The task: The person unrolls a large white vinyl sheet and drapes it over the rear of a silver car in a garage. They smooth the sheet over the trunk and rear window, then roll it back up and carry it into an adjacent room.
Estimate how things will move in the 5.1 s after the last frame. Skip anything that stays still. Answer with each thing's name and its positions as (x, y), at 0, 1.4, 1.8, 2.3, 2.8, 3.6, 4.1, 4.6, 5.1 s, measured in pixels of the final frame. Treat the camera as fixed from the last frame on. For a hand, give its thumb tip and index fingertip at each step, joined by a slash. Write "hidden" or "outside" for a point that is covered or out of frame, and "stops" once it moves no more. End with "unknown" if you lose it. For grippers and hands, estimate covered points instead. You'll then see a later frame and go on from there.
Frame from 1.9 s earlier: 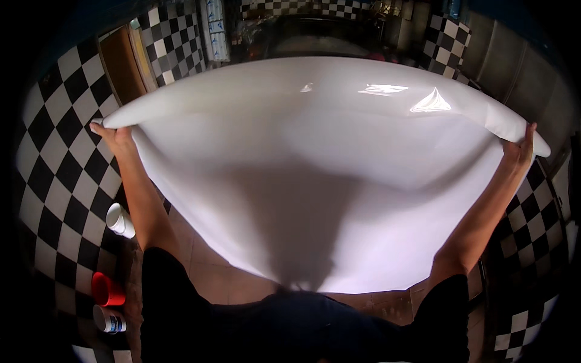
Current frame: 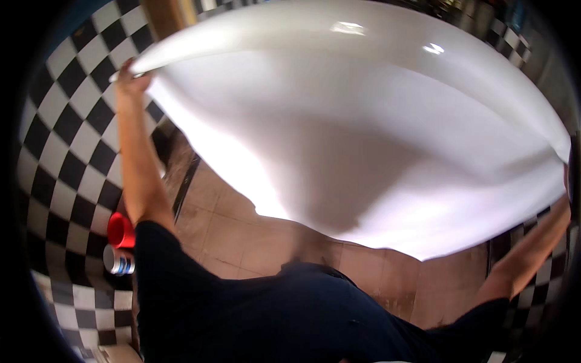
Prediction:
white vinyl sheet roll: (340, 113) (377, 105) (390, 117) (378, 94) (361, 93) (384, 100) (360, 91) (339, 84) (337, 77)
left hand: (128, 59)/(134, 54) (109, 69)/(112, 68) (127, 70)/(132, 67) (119, 51)/(124, 50) (128, 61)/(138, 49) (164, 44)/(168, 36) unknown

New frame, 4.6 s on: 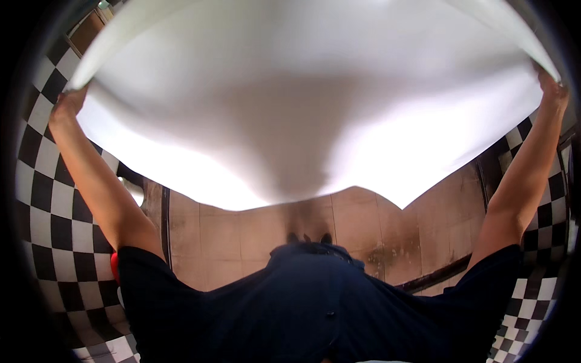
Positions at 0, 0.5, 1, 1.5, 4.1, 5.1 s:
white vinyl sheet roll: (309, 82) (307, 77) (338, 69) (345, 79) (298, 98) (286, 82)
left hand: (64, 91)/(65, 85) (59, 88)/(62, 81) (80, 88)/(80, 87) (77, 97)/(79, 90) (57, 91)/(64, 73) (82, 92)/(90, 85)

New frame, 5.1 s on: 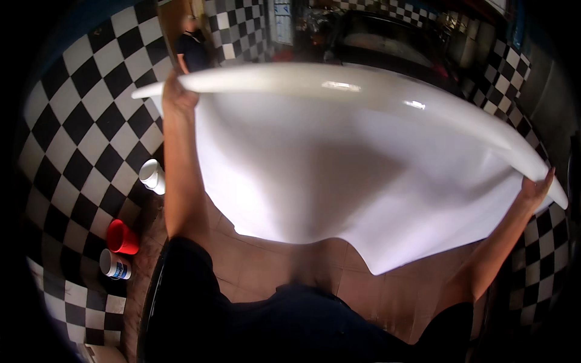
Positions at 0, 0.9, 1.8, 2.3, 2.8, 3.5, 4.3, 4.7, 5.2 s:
white vinyl sheet roll: (350, 145) (322, 168) (325, 172) (331, 181) (323, 174) (328, 189) (339, 210) (326, 212) (337, 210)
left hand: (173, 67)/(180, 65) (169, 100)/(176, 100) (170, 118)/(180, 115) (194, 121)/(199, 120) (186, 122)/(187, 118) (198, 137)/(204, 138) (213, 150)/(228, 152) (223, 152)/(228, 150) (223, 151)/(230, 148)
right hand: (549, 169)/(545, 160) (534, 180)/(528, 175) (535, 193)/(530, 187) (538, 190)/(533, 184) (525, 188)/(520, 183) (535, 192)/(533, 185) (521, 205)/(535, 201) (533, 209)/(527, 206) (531, 199)/(530, 193)

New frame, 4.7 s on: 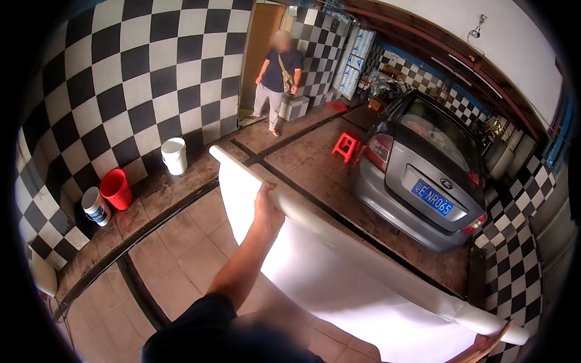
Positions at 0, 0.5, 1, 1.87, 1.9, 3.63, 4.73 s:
white vinyl sheet roll: (345, 277) (356, 278) (371, 282) (368, 273) (368, 273) (297, 213) (303, 110)
left hand: (273, 182)/(276, 181) (274, 182)/(279, 180) (272, 188)/(277, 189) (277, 172)/(283, 169) (276, 171)/(281, 169) (201, 146)/(206, 149) (231, 87)/(229, 93)
right hand: (511, 318)/(506, 315) (512, 310)/(512, 305) (512, 316)/(513, 309) (503, 309)/(497, 302) (501, 311)/(494, 306) (445, 208)/(443, 205) (376, 119)/(376, 119)

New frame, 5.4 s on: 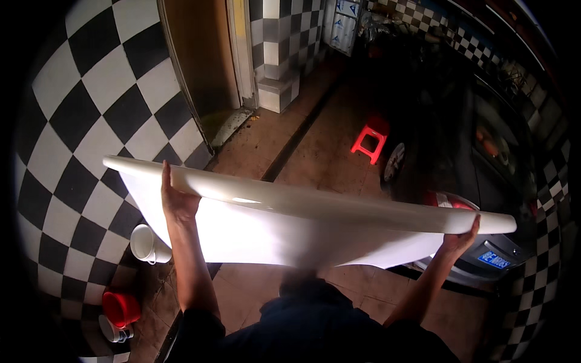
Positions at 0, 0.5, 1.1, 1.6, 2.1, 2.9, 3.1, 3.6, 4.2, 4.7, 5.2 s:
white vinyl sheet roll: (309, 222) (329, 134) (307, 76) (282, 55) (267, 40) (215, 43) (204, 40) (175, 47) (158, 51) (138, 62) (124, 69)
left hand: (167, 164)/(181, 163) (230, 78)/(234, 86) (248, 53)/(254, 55) (249, 39)/(251, 43) (234, 32)/(235, 36) (186, 42)/(186, 44) (176, 45)/(177, 47) (159, 50)/(160, 53) (140, 61)/(140, 65) (127, 69)/(129, 73) (110, 85)/(111, 92)
right hand: (479, 218)/(474, 209) (465, 170)/(461, 167) (419, 101)/(418, 98) (381, 58)/(386, 61) (340, 34)/(343, 36) (276, 25)/(284, 24) (259, 20)/(261, 21) (219, 32)/(221, 23) (194, 31)/(196, 27) (174, 33)/(178, 28) (149, 41)/(152, 37)

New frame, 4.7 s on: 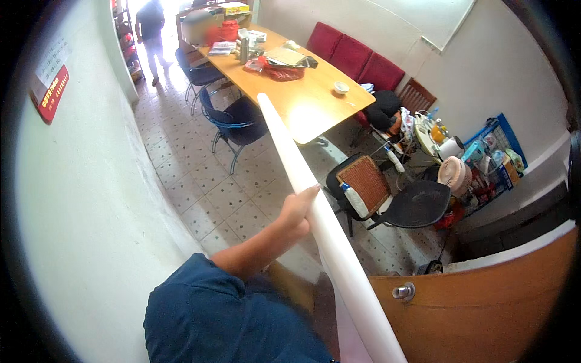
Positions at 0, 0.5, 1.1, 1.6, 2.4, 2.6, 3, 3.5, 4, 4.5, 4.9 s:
white vinyl sheet roll: (331, 240) (266, 196) (180, 89) (184, 69) (177, 58) (179, 59) (180, 53) (188, 57) (187, 61) (183, 58) (182, 52)
left hand: (318, 186)/(319, 191) (242, 136)/(243, 145) (179, 82)/(183, 85) (171, 66)/(173, 70) (175, 44)/(177, 49) (177, 41)/(179, 46) (186, 39)/(189, 46) (187, 39)/(191, 43) (185, 42)/(191, 46) stops
right hand: outside (398, 316)/(407, 333) (266, 57)/(275, 75) (251, 64)/(267, 67) (225, 67)/(226, 80) (227, 72)/(228, 86) (207, 53)/(206, 69) (215, 81)/(234, 81) (224, 81)/(241, 91) (208, 87)/(229, 91) (204, 84)/(205, 83)

